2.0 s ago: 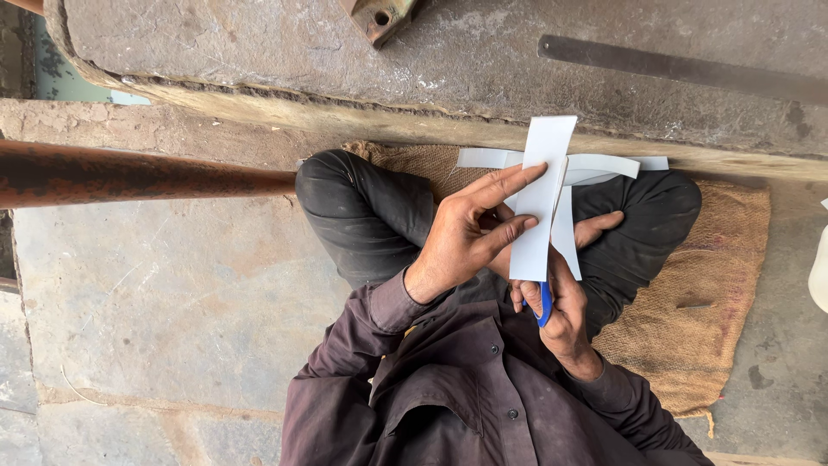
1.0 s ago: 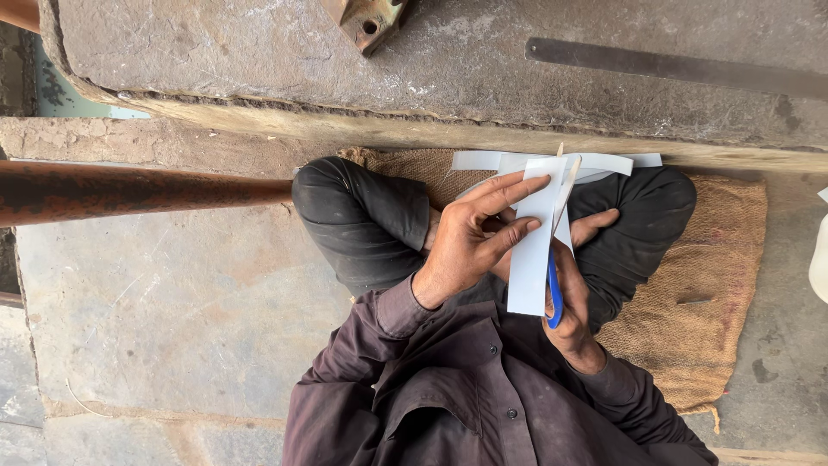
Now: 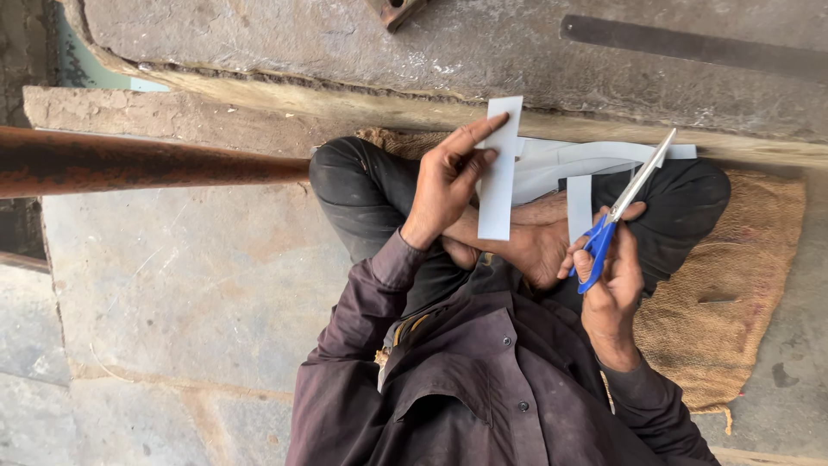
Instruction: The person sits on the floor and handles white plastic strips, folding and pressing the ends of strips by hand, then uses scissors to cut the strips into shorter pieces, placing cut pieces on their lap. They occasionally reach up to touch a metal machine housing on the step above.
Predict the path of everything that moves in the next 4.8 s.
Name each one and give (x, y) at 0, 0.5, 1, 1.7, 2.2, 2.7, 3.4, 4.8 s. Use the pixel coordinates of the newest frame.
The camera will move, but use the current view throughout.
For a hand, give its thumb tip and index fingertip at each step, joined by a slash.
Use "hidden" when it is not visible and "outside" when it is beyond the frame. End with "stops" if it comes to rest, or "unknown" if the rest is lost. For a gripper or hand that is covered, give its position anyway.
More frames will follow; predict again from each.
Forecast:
blue-handled scissors: (611, 217) (557, 230) (548, 193) (528, 221) (523, 236) (524, 234) (525, 234) (536, 230)
white plastic strip: (499, 168) (494, 153) (506, 168) (505, 129) (508, 122) (516, 120) (519, 122) (536, 137)
left hand: (495, 156)/(505, 115) (487, 157)/(487, 106) (499, 176)/(506, 121) (501, 205)/(502, 161) (508, 207)/(506, 155) (515, 208)/(513, 155) (515, 209)/(515, 155) (522, 221)/(531, 172)
right hand: (579, 253)/(603, 210) (549, 268)/(554, 225) (521, 232)/(530, 193) (531, 260)/(520, 212) (515, 287)/(510, 229) (511, 279)/(513, 228) (510, 276)/(514, 231) (521, 269)/(527, 230)

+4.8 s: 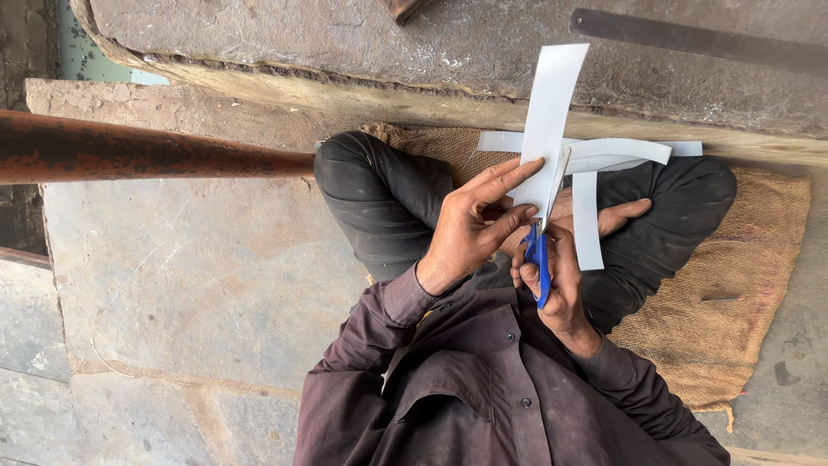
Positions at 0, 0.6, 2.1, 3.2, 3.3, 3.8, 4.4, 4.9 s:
blue-handled scissors: (542, 225) (542, 224) (559, 221) (667, 234) (649, 231) (609, 180) (540, 242) (539, 238)
white plastic strip: (545, 129) (545, 130) (553, 145) (488, 184) (488, 184) (488, 184) hidden hidden
white plastic strip: (586, 221) (586, 221) (586, 221) (581, 193) (579, 196) (558, 200) (538, 126) (542, 127)
left hand: (530, 214)/(540, 164) (529, 215)/(539, 168) (536, 226)/(546, 174) (580, 195)/(593, 159) (565, 202)/(585, 159) (536, 242)/(550, 210) (528, 212)/(532, 156) (530, 215)/(533, 155)
right hand: (527, 264)/(533, 225) (525, 264)/(531, 228) (536, 255)/(545, 217) (631, 259)/(663, 232) (615, 258)/(647, 227) (565, 218)/(598, 179) (540, 297)/(524, 231) (534, 294)/(524, 228)

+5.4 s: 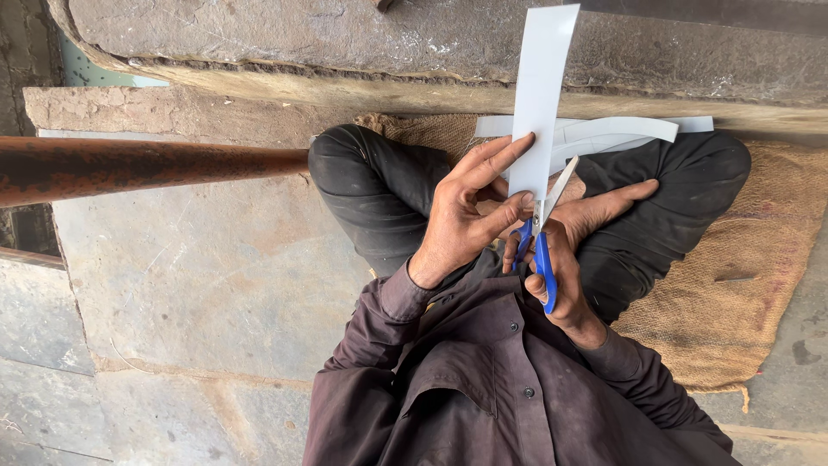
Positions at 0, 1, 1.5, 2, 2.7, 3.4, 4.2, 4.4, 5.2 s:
white plastic strip: (536, 109) (539, 103) (541, 108) (539, 102) (533, 114) (531, 116) (545, 136) stops
left hand: (529, 205)/(528, 141) (526, 204)/(529, 142) (526, 206)/(531, 145) (526, 203)/(529, 141) (519, 178)/(531, 126) (519, 178)/(529, 127) (528, 201)/(543, 148) stops
right hand: (534, 284)/(523, 216) (524, 275)/(524, 222) (524, 269)/(526, 227) (518, 263)/(523, 225) (540, 287)/(521, 224) (531, 286)/(511, 233) (533, 264)/(534, 215) (533, 263)/(535, 219) (526, 255)/(534, 221)

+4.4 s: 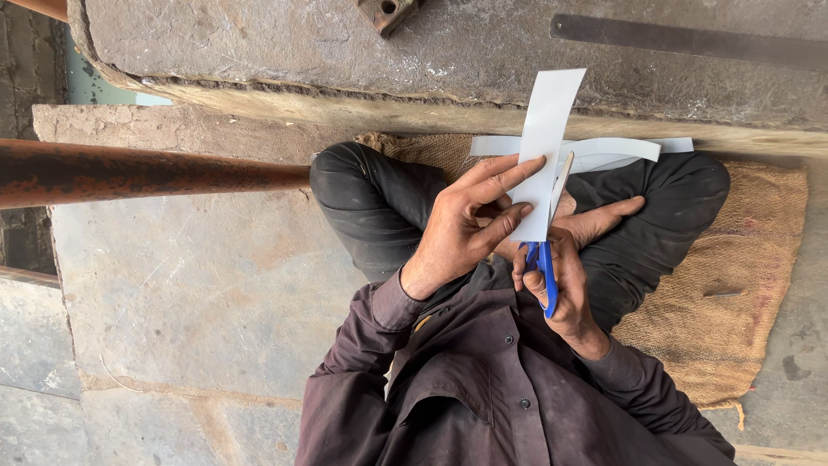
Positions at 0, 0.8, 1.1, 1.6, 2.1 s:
blue-handled scissors: (543, 238) (541, 236) (542, 237) (554, 237) (559, 228)
white plastic strip: (541, 154) (540, 152) (538, 160) (544, 181) (546, 193)
left hand: (525, 217)/(538, 165) (524, 213)/(539, 161) (526, 188)/(536, 141) (534, 199)/(551, 147) (534, 211)/(553, 160)
right hand: (530, 275)/(531, 232) (523, 267)/(530, 234) (521, 270)/(529, 234) (534, 273)/(529, 228) (542, 263)/(544, 216)

